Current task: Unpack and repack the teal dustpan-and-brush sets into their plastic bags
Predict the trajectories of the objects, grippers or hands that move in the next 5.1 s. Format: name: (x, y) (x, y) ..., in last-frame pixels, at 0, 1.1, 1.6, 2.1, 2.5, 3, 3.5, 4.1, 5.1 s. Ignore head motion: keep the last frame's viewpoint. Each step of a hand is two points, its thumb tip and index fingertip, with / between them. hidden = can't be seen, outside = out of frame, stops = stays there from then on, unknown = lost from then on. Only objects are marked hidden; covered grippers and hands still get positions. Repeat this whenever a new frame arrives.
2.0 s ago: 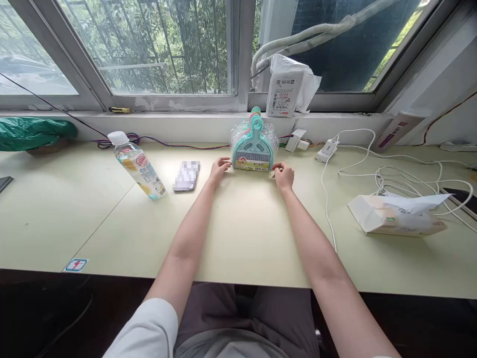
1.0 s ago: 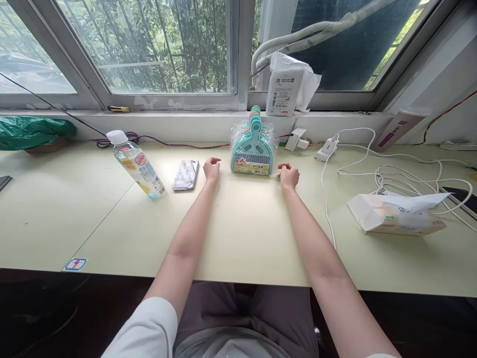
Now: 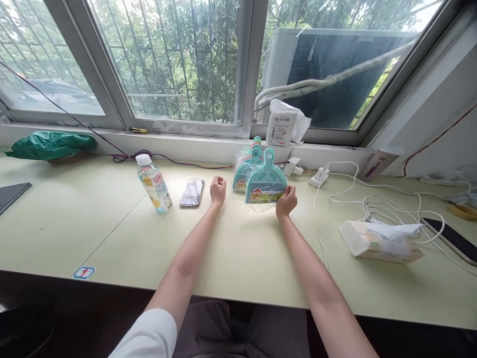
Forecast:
teal dustpan: (266, 182) (277, 185) (275, 186) (276, 186) (274, 187) (266, 187) (231, 199) (232, 195) (245, 195)
teal hand brush: (266, 180) (279, 182) (276, 183) (277, 183) (275, 184) (267, 184) (230, 198) (231, 193) (243, 193)
clear plastic bag: (266, 183) (277, 185) (275, 187) (276, 186) (274, 187) (268, 188) (231, 202) (232, 197) (206, 175)
colorful paper label: (265, 196) (275, 196) (273, 197) (273, 196) (272, 198) (268, 198) (238, 207) (239, 202) (251, 199)
bagged teal dustpan-and-brush set: (246, 171) (250, 169) (252, 169) (252, 167) (255, 164) (252, 174) stops
left hand: (225, 180)/(224, 181) (257, 186)/(258, 186) (261, 178)/(262, 179) (261, 186)/(262, 180) (249, 179)/(252, 179) (244, 184)/(252, 185) (219, 195)/(219, 193) (214, 191)/(220, 191) (194, 184)/(199, 182)
right hand: (288, 187)/(284, 186) (302, 196)/(297, 198) (302, 194)/(296, 196) (301, 194)/(296, 196) (299, 194)/(294, 196) (291, 190)/(286, 193) (246, 210)/(246, 211) (247, 203)/(246, 204) (258, 198)/(261, 196)

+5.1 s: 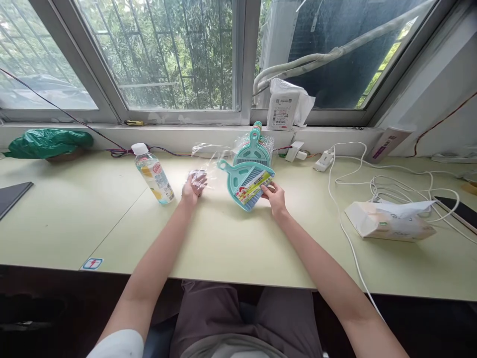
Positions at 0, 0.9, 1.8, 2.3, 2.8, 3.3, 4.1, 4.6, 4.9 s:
teal dustpan: (247, 183) (244, 184) (245, 203) (247, 203) (252, 216) (247, 215) (201, 227) (206, 230) (206, 230)
teal hand brush: (245, 181) (243, 182) (244, 201) (246, 201) (251, 207) (289, 188) (292, 205) (298, 204) (298, 204)
clear plastic bag: (206, 165) (200, 180) stops
colorful paper label: (253, 186) (250, 187) (317, 187) stops
bagged teal dustpan-and-brush set: (252, 153) (252, 153) (252, 153) (252, 153) (252, 153) (252, 153) (252, 153) (248, 195) (247, 192)
left hand: (194, 174)/(199, 172) (230, 187)/(232, 183) (231, 190)/(235, 193) (238, 194)/(241, 192) (240, 196)/(246, 197) (235, 197)/(240, 197) (206, 202)/(207, 206) (209, 201)/(209, 207) (209, 201)/(211, 207)
right hand: (260, 185)/(264, 183) (259, 187)/(261, 185) (276, 179)/(271, 189) (254, 194)/(256, 194) (256, 193)/(255, 201) (291, 176)/(283, 184) (286, 187)/(287, 188) (266, 193)/(269, 196) (271, 186)/(270, 189)

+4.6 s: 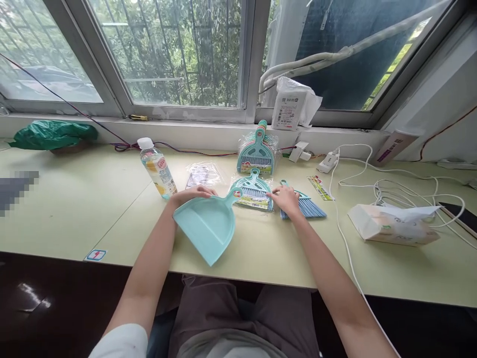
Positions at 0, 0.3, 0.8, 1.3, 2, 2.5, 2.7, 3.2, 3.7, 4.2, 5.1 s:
teal dustpan: (208, 226) (208, 226) (212, 228) (214, 228) (216, 226) stops
bagged teal dustpan-and-brush set: (252, 193) (250, 190) (253, 157) (254, 162) (249, 170) (249, 163) (249, 158) (247, 160) (247, 160) (249, 156) (249, 155)
left hand: (212, 198)/(212, 203) (212, 197)/(214, 203) (215, 201)/(217, 206) (218, 200)/(219, 206) stops
right hand: (268, 192)/(271, 195) (274, 184)/(273, 188) (276, 162)/(275, 162) (279, 165)/(279, 163) (263, 169)/(268, 165) (266, 164)/(272, 161) (267, 161)/(271, 158) (269, 164)/(274, 156) (251, 179)/(248, 175) (254, 172)/(252, 173) (257, 173)/(254, 171)

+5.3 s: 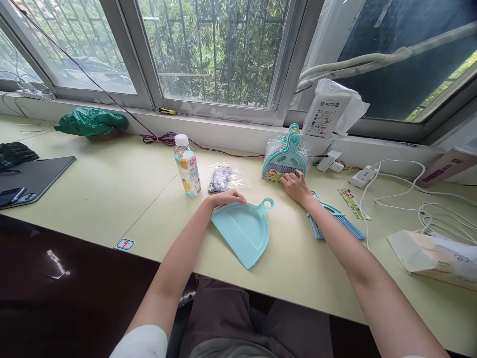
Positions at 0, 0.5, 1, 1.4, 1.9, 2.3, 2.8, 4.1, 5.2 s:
teal dustpan: (243, 231) (243, 230) (242, 230) (244, 231) (243, 231) (243, 230) (242, 229) (243, 228) (249, 216)
teal hand brush: (337, 219) (337, 219) (337, 219) (337, 219) (337, 219) (337, 219) (337, 219) (337, 219) (320, 214)
left hand: (247, 204)/(247, 208) (247, 204)/(247, 208) (247, 203)/(247, 208) (247, 203)/(247, 208) (247, 203)/(247, 208) (248, 203)/(248, 208) (248, 203)/(248, 207) (248, 202)/(247, 207) (250, 193)/(247, 199)
right hand: (286, 183)/(280, 181) (285, 179)/(281, 180) (281, 176)/(278, 175) (282, 175)/(279, 172) (282, 177)/(281, 162) (282, 178)/(278, 164) (280, 187)/(275, 174) (282, 171)/(278, 156) (310, 189)/(309, 185)

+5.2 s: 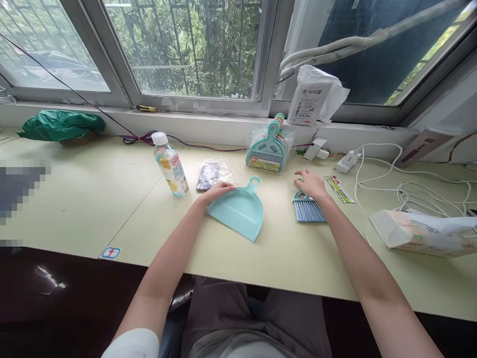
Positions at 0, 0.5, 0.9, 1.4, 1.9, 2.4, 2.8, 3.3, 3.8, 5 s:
teal dustpan: (238, 211) (252, 205) (254, 203) (261, 208) (261, 209) (261, 209) (261, 209) (262, 209) (273, 207) (277, 203)
teal hand brush: (307, 203) (318, 204) (314, 206) (309, 208) (310, 205) (310, 205) (310, 205) (308, 207) (294, 201) (279, 202)
left hand: (237, 188)/(235, 195) (240, 189)/(241, 189) (237, 189)/(238, 190) (245, 190)/(242, 198) (213, 171)/(217, 175) (209, 169)/(213, 173) (211, 169)/(215, 174) (249, 195)/(238, 203) (259, 202)/(253, 213) (252, 200)/(260, 199)
right hand: (296, 179)/(296, 175) (307, 183)/(310, 181) (306, 196)/(314, 198) (302, 197)/(307, 198) (339, 190)/(337, 189) (330, 189)/(329, 191) (327, 184)/(328, 186) (300, 198)/(304, 197) (291, 191)/(293, 190) (269, 201)/(268, 199)

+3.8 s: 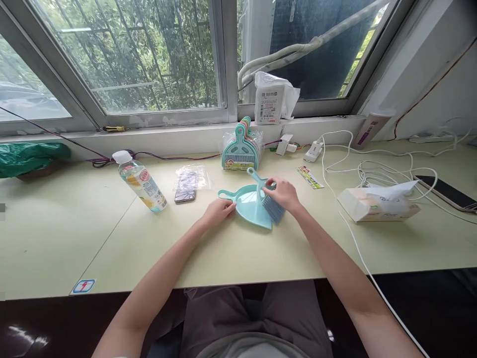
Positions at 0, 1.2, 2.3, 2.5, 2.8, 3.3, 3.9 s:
teal hand brush: (271, 197) (257, 200) (256, 200) (256, 200) (256, 201) (257, 200) (255, 207)
left hand: (236, 203)/(233, 216) (229, 203)/(236, 200) (230, 205)/(239, 201) (230, 206)/(240, 202) (229, 206)/(239, 202) (231, 206)/(240, 203) (233, 207)/(244, 203)
right hand: (265, 188)/(267, 186) (246, 201)/(246, 199) (246, 202)/(246, 200) (247, 201)/(246, 200) (247, 201)/(246, 200) (247, 203)/(246, 200) (243, 201)/(243, 200)

